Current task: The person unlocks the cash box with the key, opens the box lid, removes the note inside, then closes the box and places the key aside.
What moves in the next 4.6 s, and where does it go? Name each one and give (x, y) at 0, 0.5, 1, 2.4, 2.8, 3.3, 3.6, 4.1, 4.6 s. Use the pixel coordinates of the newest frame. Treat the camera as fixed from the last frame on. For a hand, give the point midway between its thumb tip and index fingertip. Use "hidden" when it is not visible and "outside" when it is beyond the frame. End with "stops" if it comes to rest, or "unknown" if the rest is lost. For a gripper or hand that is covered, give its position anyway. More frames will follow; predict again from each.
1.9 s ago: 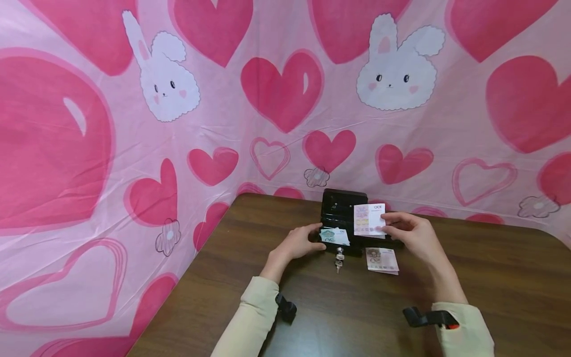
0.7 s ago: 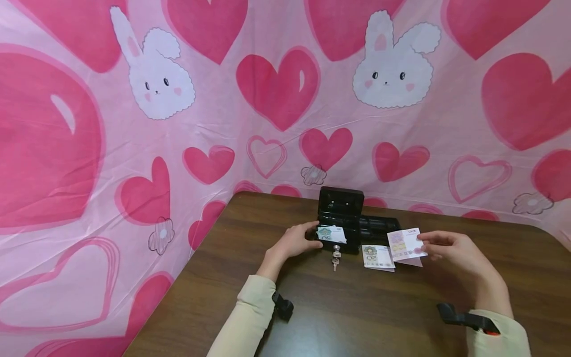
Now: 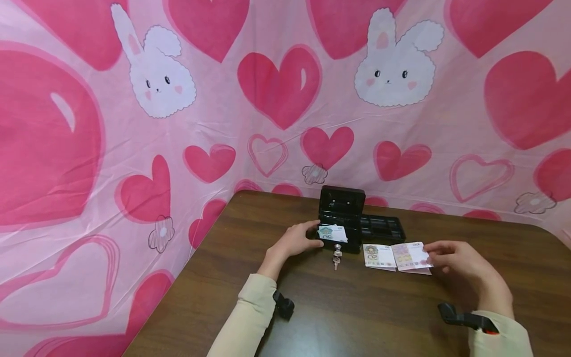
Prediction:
green 50 banknote: (333, 233) (333, 233) (333, 233) (333, 233) (331, 233) (330, 234) (330, 232) (335, 228) (344, 223)
right hand: (430, 255) (412, 240) (395, 232) (349, 232) (346, 233) (341, 236) (340, 232) (346, 224) (356, 217)

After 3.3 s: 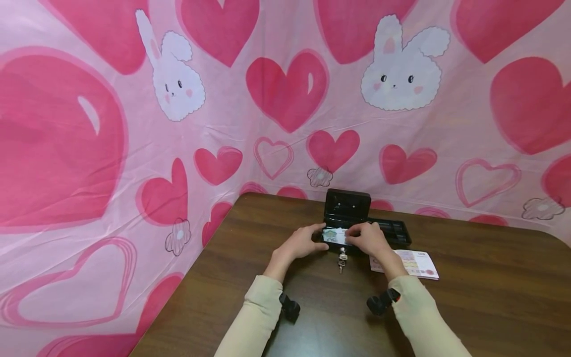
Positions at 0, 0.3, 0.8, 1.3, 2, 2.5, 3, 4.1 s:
green 50 banknote: (335, 236) (336, 235) (341, 230) (350, 225) (358, 229) (366, 238) (376, 254) (391, 279)
right hand: (347, 238) (346, 234) (352, 226) (362, 220) (371, 222) (380, 232) (392, 247) (402, 272)

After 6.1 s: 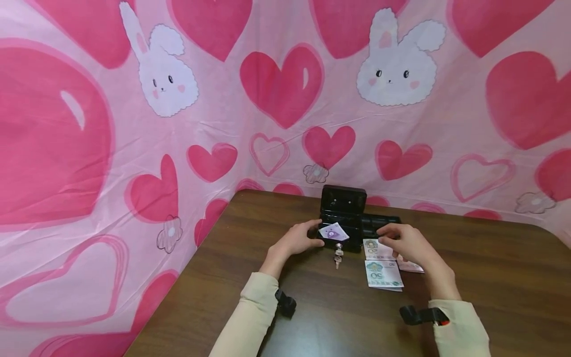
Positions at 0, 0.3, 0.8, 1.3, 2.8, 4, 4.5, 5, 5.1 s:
purple cartoon note: (334, 232) (334, 232) (334, 232) (334, 232) (334, 230) (350, 226) (355, 228) (368, 226) (371, 226)
right hand: (381, 239) (369, 234) (354, 230) (347, 228) (342, 228) (362, 221) (369, 222) (380, 220) (383, 220)

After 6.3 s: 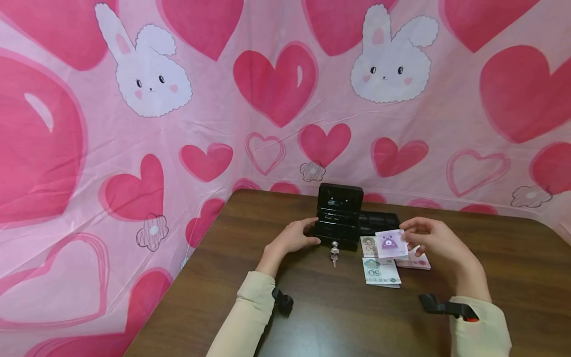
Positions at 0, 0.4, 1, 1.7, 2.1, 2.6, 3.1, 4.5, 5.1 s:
purple cartoon note: (391, 244) (399, 254) (415, 266) (415, 278) stops
right hand: (404, 233) (413, 244) (424, 254) (425, 258) (419, 246) (406, 236) (400, 235) (410, 229) (406, 227)

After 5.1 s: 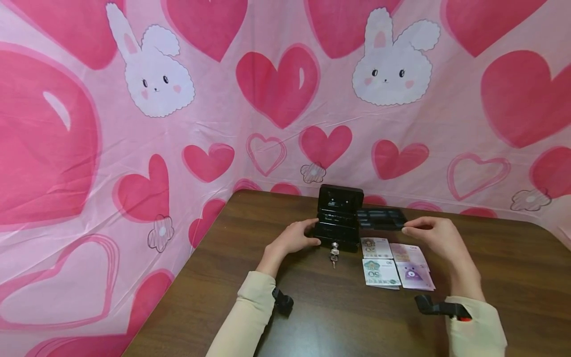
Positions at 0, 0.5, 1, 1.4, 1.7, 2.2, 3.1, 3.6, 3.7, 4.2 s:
black coin tray: (382, 219) (366, 219) (349, 221) (339, 227) (338, 228) stops
left hand: (320, 232) (320, 232) (320, 232) (321, 232) (322, 233) (321, 232) (321, 215) (328, 199) (329, 199) (325, 203)
right hand: (406, 229) (389, 228) (371, 231) (359, 236) (356, 243) (356, 245) (367, 220) (366, 197) (365, 199) (364, 209)

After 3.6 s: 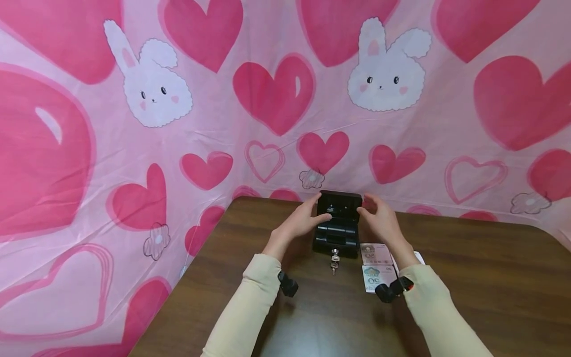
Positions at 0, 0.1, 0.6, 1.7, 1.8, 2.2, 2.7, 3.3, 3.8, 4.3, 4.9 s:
left hand: (326, 205) (327, 205) (322, 209) (320, 230) (320, 232) (321, 238) stops
right hand: (363, 202) (362, 204) (361, 214) (364, 228) (364, 229) (363, 232) (361, 230) (340, 258) (338, 263) (337, 259) (335, 258)

